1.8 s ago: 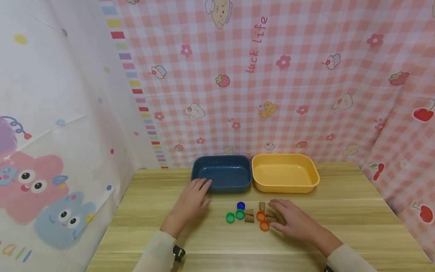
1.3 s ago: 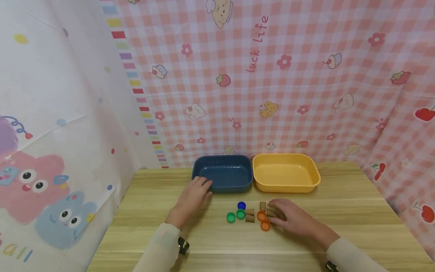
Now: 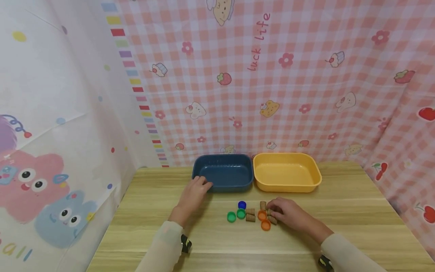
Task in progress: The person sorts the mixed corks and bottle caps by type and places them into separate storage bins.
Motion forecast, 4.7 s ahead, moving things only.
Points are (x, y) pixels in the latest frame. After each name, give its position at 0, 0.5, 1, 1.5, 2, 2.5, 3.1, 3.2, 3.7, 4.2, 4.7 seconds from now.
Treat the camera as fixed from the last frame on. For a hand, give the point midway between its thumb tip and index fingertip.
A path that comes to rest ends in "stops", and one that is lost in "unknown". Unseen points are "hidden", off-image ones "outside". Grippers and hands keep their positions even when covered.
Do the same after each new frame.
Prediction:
brown cork: (271, 212) (271, 212) (271, 211) (268, 204) (264, 193) (257, 183) (246, 175) (245, 174) (239, 173) (237, 174) (235, 173)
right hand: (264, 207) (265, 207) (265, 206) (263, 200) (260, 191) (253, 181) (243, 174) (241, 173) (235, 171) (232, 172) (231, 171)

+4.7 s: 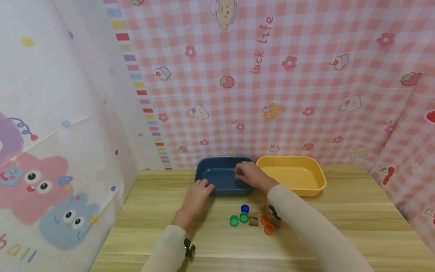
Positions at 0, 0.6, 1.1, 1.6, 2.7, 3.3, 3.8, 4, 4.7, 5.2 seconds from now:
right hand: (234, 174) (233, 173) (233, 172) (236, 170) (250, 182) (258, 193) (268, 207) (270, 212) (272, 220) (273, 220)

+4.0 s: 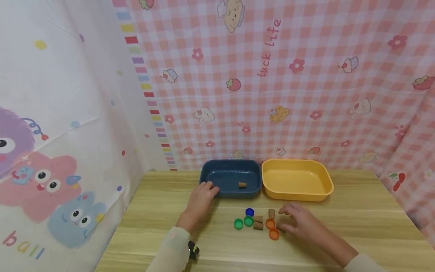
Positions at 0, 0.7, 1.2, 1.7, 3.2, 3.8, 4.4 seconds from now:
brown cork: (281, 227) (281, 227) (281, 227) (282, 227) (271, 201) (262, 186) (253, 178)
right hand: (276, 216) (277, 225) (278, 225) (279, 224) (270, 200) (261, 186) (252, 178)

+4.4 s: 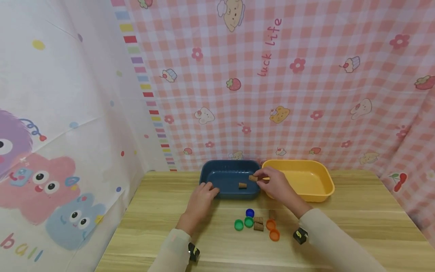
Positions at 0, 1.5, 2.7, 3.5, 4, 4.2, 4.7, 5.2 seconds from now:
right hand: (253, 178) (246, 174) (244, 175) (246, 174) (249, 178) (252, 180) (257, 190) (262, 201)

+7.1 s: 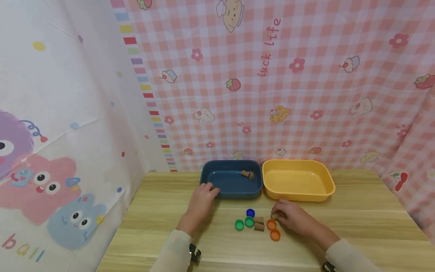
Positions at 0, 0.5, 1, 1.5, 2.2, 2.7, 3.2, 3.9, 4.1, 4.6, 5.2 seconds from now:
brown cork: (275, 215) (277, 215) (277, 213) (272, 206) (260, 191) (254, 182) (249, 179) (247, 175) (246, 174) stops
right hand: (271, 212) (272, 212) (273, 210) (267, 204) (255, 190) (250, 182) (246, 178) (245, 174) (243, 174) stops

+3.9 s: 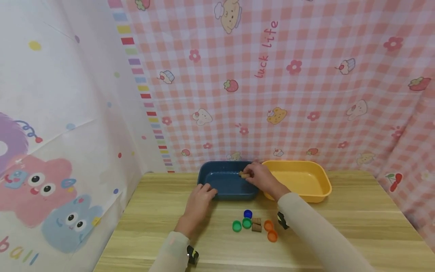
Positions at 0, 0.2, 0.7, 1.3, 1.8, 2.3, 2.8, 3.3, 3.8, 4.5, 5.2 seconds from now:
brown cork: (245, 176) (243, 175) (242, 176) (241, 177) (242, 186) stops
right hand: (243, 175) (241, 175) (239, 175) (238, 176) (237, 175) (238, 175) (240, 177) (246, 185) (255, 195) (263, 214) (265, 228)

